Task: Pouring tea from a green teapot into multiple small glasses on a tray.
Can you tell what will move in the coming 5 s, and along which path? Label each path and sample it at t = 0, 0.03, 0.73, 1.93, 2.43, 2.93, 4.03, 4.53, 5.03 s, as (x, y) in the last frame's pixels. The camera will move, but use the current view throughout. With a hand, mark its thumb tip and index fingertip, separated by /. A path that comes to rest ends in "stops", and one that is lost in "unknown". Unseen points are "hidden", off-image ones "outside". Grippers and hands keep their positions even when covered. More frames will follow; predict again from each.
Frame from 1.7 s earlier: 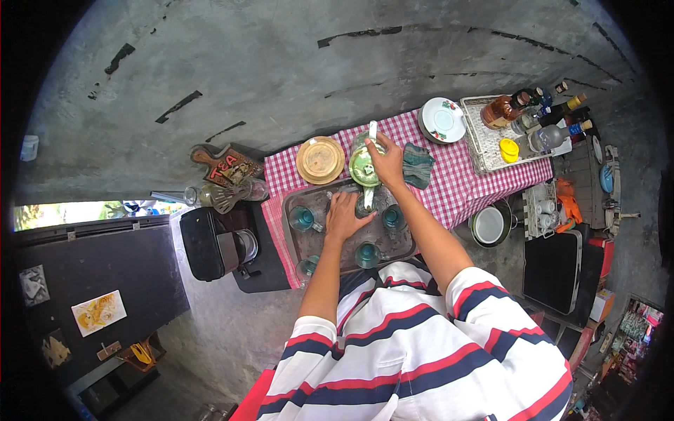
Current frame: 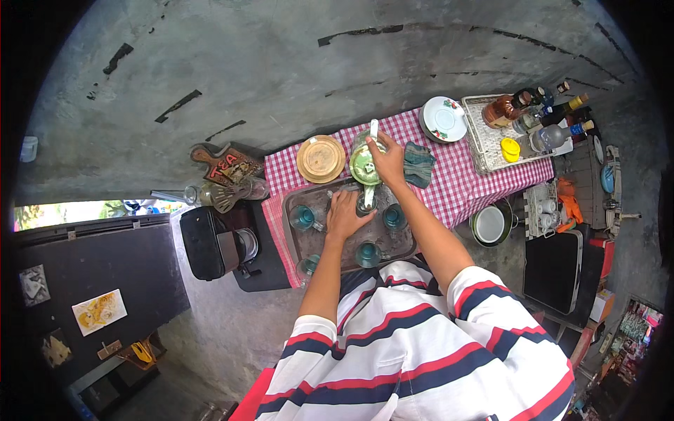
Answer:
green patterned teapot: (366, 163) (366, 163) (368, 159) (373, 142) stops
small clear glass: (365, 205) (365, 205) (366, 201) (366, 200) (366, 199) (363, 204) (370, 248) (346, 255) (336, 255)
teal glass mug: (309, 266) (309, 266) (309, 266) (309, 266) (309, 266) (309, 266) (309, 266) (309, 266) (315, 254)
left hand: (376, 212)/(357, 196) (375, 213)/(357, 196) (375, 209)/(358, 193) (372, 209)/(359, 190) (372, 209)/(360, 189) (371, 214)/(357, 192) (379, 261)/(367, 237) (355, 271)/(337, 241) (332, 265)/(304, 233)
right hand: (367, 139)/(375, 132) (367, 139)/(375, 132) (369, 134)/(375, 128) (375, 111)/(379, 115) (376, 108)/(379, 113) (379, 106)/(382, 112) (382, 234)/(378, 244) (355, 246)/(351, 248) (338, 251)/(345, 259)

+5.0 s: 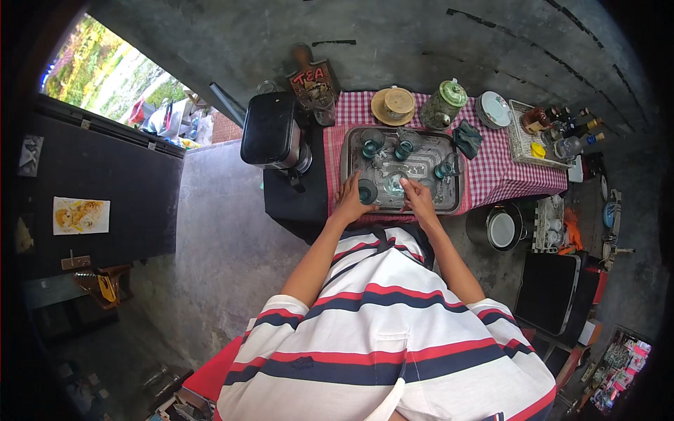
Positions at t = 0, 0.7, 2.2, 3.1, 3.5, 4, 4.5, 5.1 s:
small clear glass: (397, 185) (386, 183) (377, 186) (375, 189) (374, 191) (373, 191) (374, 190) (388, 199)
right hand: (402, 179)/(402, 193) (383, 184)/(392, 188) (371, 192)/(384, 183) (371, 196)/(384, 185) (369, 199)/(384, 182) (368, 202)/(382, 180) (368, 201)/(384, 178) (397, 193)/(388, 200)

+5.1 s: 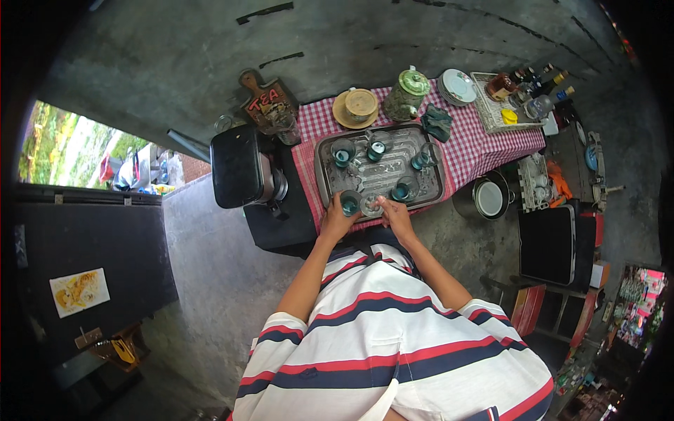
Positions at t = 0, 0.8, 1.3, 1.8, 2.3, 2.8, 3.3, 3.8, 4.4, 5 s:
small clear glass: (372, 205) (374, 210) (405, 193) (398, 177) (404, 166) (400, 178) (409, 179) (409, 190) (403, 176) (396, 144)
left hand: (361, 214)/(341, 191) (359, 217)/(333, 185) (358, 216)/(330, 189) (356, 216)/(323, 190) (359, 211)/(321, 185) (416, 188)/(397, 156) (420, 191)/(406, 169) (419, 200)/(403, 179) (415, 186)/(399, 167) (408, 151)/(391, 131)
right hand: (380, 198)/(371, 206) (384, 199)/(385, 221) (417, 185)/(410, 206) (408, 163)/(396, 180) (413, 154)/(402, 173) (403, 162)/(401, 184) (414, 166)/(409, 181) (418, 171)/(421, 141) (417, 181)/(419, 152) (416, 183)/(418, 153)

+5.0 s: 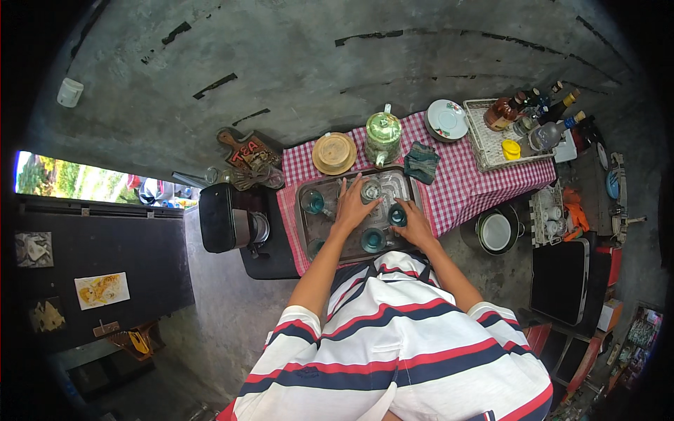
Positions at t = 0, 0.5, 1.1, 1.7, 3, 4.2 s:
right hand: (393, 229)/(397, 198) (394, 232)/(398, 203) (408, 149)/(414, 149) (382, 112)/(390, 120) (381, 119)/(390, 123) (377, 123)/(387, 125)

